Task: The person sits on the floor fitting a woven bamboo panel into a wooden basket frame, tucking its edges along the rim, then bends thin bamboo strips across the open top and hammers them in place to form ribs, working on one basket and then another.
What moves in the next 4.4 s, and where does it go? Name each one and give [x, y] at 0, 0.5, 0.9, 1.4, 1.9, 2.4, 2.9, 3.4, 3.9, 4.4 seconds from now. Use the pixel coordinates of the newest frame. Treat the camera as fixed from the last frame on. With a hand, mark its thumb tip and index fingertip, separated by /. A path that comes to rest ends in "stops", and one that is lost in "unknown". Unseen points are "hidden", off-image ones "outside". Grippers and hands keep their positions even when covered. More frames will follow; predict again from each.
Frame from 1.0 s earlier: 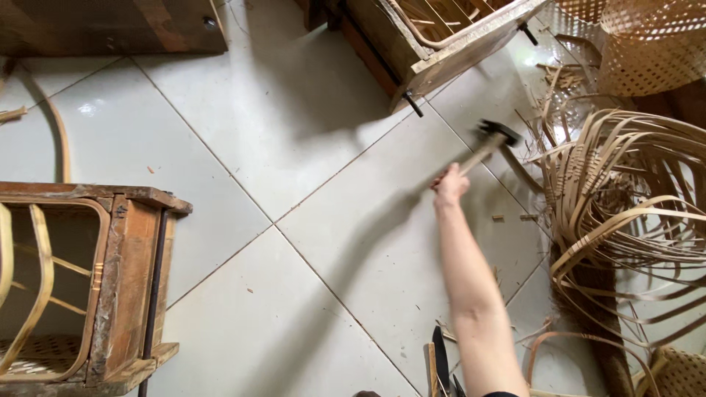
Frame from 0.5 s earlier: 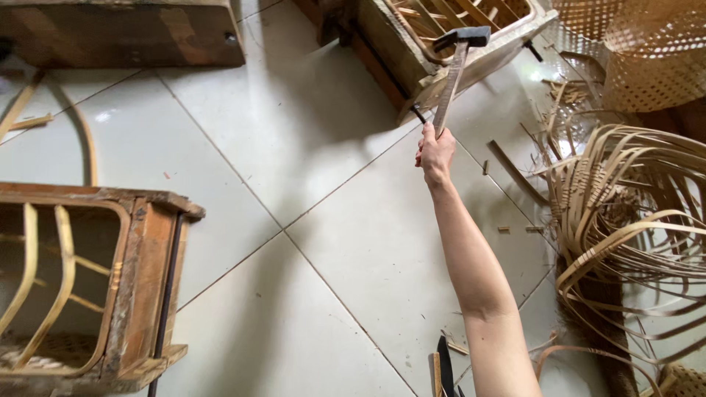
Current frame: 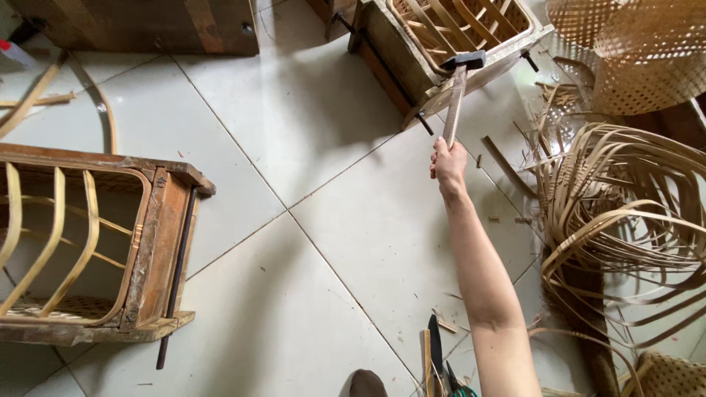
hammer with wooden handle: [456, 101] [479, 194] [458, 331] [497, 369] [505, 390] [498, 388] hidden hidden hidden hidden
weathered wooden frame with woven basket: [447, 44] [445, 110] [428, 209] [393, 223] [365, 256] [369, 263] [368, 283] [362, 322] stops
bunch of thin bamboo rib strips: [458, 24] [458, 24] [458, 24] [458, 24] [458, 24] [458, 24] [458, 24] [458, 24] [381, 293] [375, 296]
left hand: [307, 390]/[312, 381] [284, 364]/[295, 355] [349, 269]/[371, 239] [356, 317]/[357, 286] [358, 340]/[349, 312] [370, 341]/[362, 313] [357, 363]/[359, 341] outside unknown
right hand: [440, 133]/[435, 144] [470, 248]/[471, 260] outside outside outside/[397, 391] outside outside outside outside [289, 374]/[306, 373]

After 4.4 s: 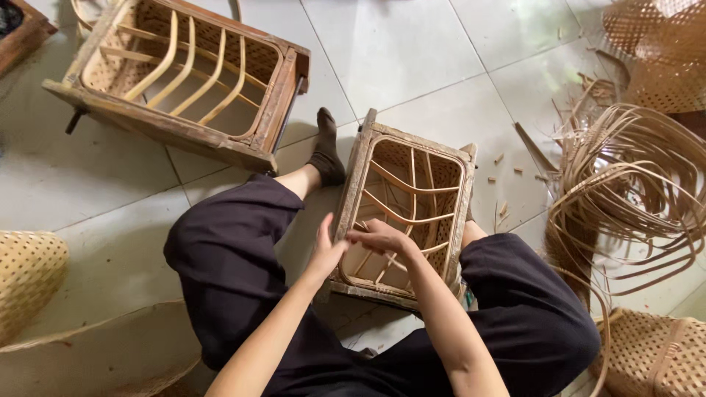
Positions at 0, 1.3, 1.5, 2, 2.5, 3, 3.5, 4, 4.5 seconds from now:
bunch of thin bamboo rib strips: [406, 218] [425, 193] [424, 196] [469, 222] [472, 233] [461, 227] [413, 227] [418, 207] [390, 232]
left hand: [352, 234]/[334, 204] [358, 219]/[343, 193] [358, 220]/[343, 193] [356, 217]/[343, 192] [356, 220]/[342, 194] [354, 218]/[340, 191] [356, 213]/[340, 187] [415, 212]/[408, 193] [409, 213]/[419, 215]
right hand: [345, 232]/[353, 241] [361, 177]/[375, 186] [360, 186]/[366, 184] [420, 169]/[425, 172] [427, 185]/[434, 189] [414, 178]/[420, 175] [403, 166]/[410, 174] [420, 149]/[413, 157] [397, 153]/[382, 161]

